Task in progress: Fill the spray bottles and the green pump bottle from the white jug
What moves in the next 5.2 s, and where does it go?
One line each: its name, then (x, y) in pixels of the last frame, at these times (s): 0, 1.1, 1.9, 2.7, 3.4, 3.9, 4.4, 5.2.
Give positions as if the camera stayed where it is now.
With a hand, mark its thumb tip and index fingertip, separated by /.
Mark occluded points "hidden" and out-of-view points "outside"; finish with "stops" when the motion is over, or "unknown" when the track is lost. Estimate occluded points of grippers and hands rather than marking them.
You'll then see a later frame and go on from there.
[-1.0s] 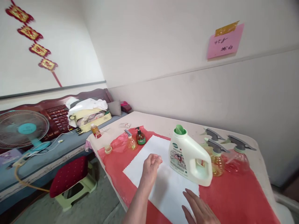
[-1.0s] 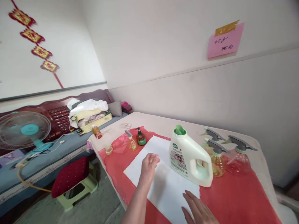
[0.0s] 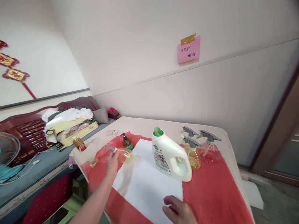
white jug with green spout: (168, 156) (168, 156) (168, 156) (168, 156) (165, 155) (173, 159) (194, 180) (196, 177)
clear yellow spray bottle: (124, 156) (156, 196) (157, 200) (155, 197) (140, 184) stops
grey trigger spray head with tube: (111, 149) (131, 170) (123, 170) (102, 174) (97, 173) stops
left hand: (119, 148)/(119, 148) (144, 167)/(145, 173) (132, 164)/(135, 169) (109, 163)/(114, 168) (103, 163)/(109, 167) stops
right hand: (163, 201)/(162, 200) (165, 204)/(160, 186) (157, 221)/(163, 186) (160, 211)/(166, 182) (168, 169)/(176, 160) (162, 160)/(171, 150) (180, 182)/(176, 157) (179, 177)/(170, 161)

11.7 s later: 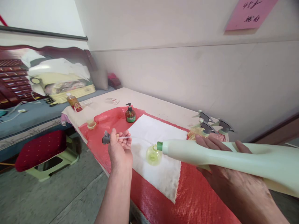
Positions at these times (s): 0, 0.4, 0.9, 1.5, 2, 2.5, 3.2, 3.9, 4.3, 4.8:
white jug with green spout: (232, 160) (232, 160) (214, 146) (199, 136) (177, 132) stops
clear yellow spray bottle: (154, 156) (154, 156) (154, 156) (154, 156) (154, 156) (160, 161) (182, 167) (182, 169) (186, 186) (172, 165)
grey trigger spray head with tube: (106, 138) (106, 138) (106, 138) (103, 139) (103, 138) (110, 133) (163, 139) (163, 140) (166, 141) (149, 138)
left hand: (115, 129)/(120, 134) (115, 129)/(120, 134) (114, 129)/(119, 134) (111, 129)/(117, 134) (111, 128)/(117, 133) (122, 125)/(127, 130) (173, 140)/(178, 145) (173, 143)/(179, 146) (174, 147)/(176, 152) (160, 138)/(159, 143)

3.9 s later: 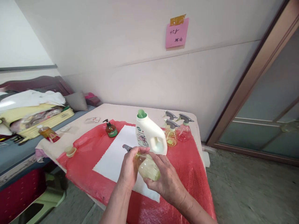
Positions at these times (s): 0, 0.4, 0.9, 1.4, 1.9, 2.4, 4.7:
clear yellow spray bottle: (148, 167) (149, 181) (140, 167) (145, 174) (150, 172) (189, 146) (188, 143)
grey trigger spray head with tube: (128, 148) (130, 148) (116, 150) (120, 148) (134, 154) (194, 129) (190, 130)
left hand: (138, 147)/(144, 149) (140, 150)/(142, 155) (128, 146)/(129, 151) (134, 150)/(133, 154) (148, 152)/(145, 151) (160, 160)/(155, 153) (109, 122)/(107, 123)
right hand: (150, 177)/(147, 153) (152, 166)/(143, 163) (140, 181)/(145, 158) (154, 161)/(136, 176) (144, 181)/(147, 156) (186, 147)/(193, 135) (158, 159)/(165, 163)

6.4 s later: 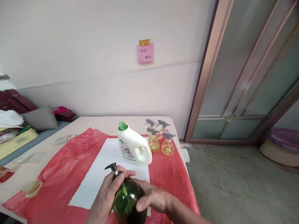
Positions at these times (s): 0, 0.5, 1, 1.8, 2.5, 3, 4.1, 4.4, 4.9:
white jug with green spout: (133, 146) (133, 146) (133, 146) (133, 146) (133, 146) (133, 146) (158, 153) (163, 158) (165, 157)
dark green pump bottle: (129, 202) (124, 189) (127, 210) (128, 215) (127, 190) (124, 184) (119, 187) stops
black pump head with white tube: (113, 168) (106, 168) (114, 175) (118, 179) (81, 175) (56, 191) (49, 191) (57, 187) (58, 187)
left hand: (124, 171)/(125, 175) (119, 165)/(121, 168) (125, 181)/(127, 189) (129, 188)/(131, 197) (94, 166)/(96, 170) (70, 175)/(74, 178) (67, 175)/(75, 176) (73, 172)/(80, 174) (74, 172)/(80, 175)
right hand: (137, 213)/(122, 186) (123, 213)/(126, 172) outside/(123, 193) unknown

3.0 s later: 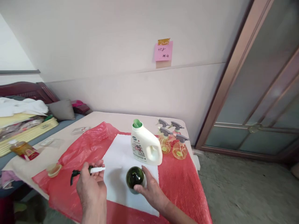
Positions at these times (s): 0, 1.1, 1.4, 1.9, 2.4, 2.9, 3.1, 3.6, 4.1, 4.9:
white jug with green spout: (145, 144) (174, 154) (181, 159) stops
black pump head with white tube: (78, 174) (78, 171) (82, 169) stops
left hand: (88, 162)/(91, 165) (86, 161)/(92, 163) (92, 160)/(96, 162) stops
right hand: (135, 186)/(142, 166) (156, 161)/(163, 137) (165, 165)/(162, 143) (167, 166)/(159, 149) (166, 165)/(156, 150) (166, 165)/(155, 150) (165, 166)/(155, 151) (165, 166)/(154, 150) (165, 166)/(153, 150) (163, 166)/(155, 150)

